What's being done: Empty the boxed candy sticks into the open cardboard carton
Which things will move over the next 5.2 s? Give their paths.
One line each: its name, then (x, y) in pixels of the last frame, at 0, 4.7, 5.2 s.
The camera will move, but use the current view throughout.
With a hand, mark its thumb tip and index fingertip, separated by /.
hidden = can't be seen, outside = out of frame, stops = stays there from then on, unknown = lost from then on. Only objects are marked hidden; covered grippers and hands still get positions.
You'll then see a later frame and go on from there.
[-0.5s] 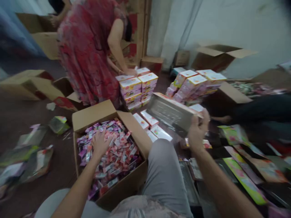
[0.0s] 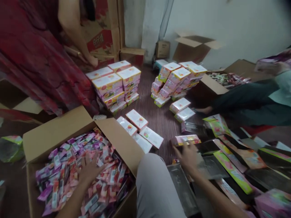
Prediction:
left hand: (104, 162)/(95, 152) (59, 161)/(83, 149) (93, 146)/(87, 140)

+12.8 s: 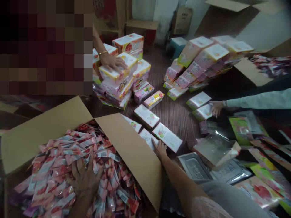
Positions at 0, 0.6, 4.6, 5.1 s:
green and white candy box: (148, 139) (176, 141) (56, 200) (228, 110)
left hand: (100, 163)/(92, 152) (97, 164)/(93, 153) outside/(39, 215) (113, 181)/(101, 162)
right hand: (155, 149)/(153, 138) (183, 144)/(175, 131) outside outside

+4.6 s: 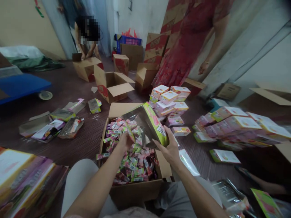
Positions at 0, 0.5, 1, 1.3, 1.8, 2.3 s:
green and white candy box: (146, 125) (227, 146) (224, 188) stops
green and white candy box: (161, 134) (161, 134) (161, 134) (158, 130) (164, 157) (166, 165)
left hand: (133, 129)/(135, 128) (146, 146)/(144, 134) (139, 146)/(139, 136) (135, 148)/(135, 140) (132, 151)/(131, 141) (137, 147)/(136, 135)
right hand: (156, 139)/(163, 125) (230, 159)/(242, 151) (192, 157)/(193, 156) (156, 140)/(156, 134) (167, 174)/(166, 159) (166, 143)/(172, 136)

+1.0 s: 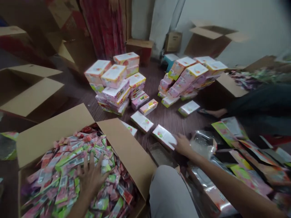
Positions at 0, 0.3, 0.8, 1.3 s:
green and white candy box: (129, 128) (126, 125) (146, 147) (150, 155)
left hand: (107, 168)/(101, 156) (104, 174)/(99, 162) (102, 179)/(96, 166) (104, 174)/(96, 159)
right hand: (168, 138)/(169, 135) (130, 136)/(127, 128) (155, 163)/(148, 147) (142, 130)/(144, 119)

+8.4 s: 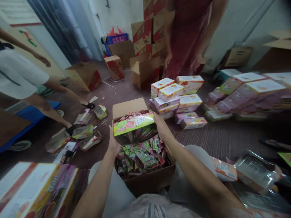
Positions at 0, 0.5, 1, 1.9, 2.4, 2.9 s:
green and white candy box: (135, 127) (132, 128) (116, 121) (123, 128) (212, 139) hidden
left hand: (109, 126)/(119, 120) (114, 131)/(119, 125) (97, 131)/(102, 123) (114, 137)/(120, 134) (141, 137)/(145, 135) (167, 155)/(168, 151)

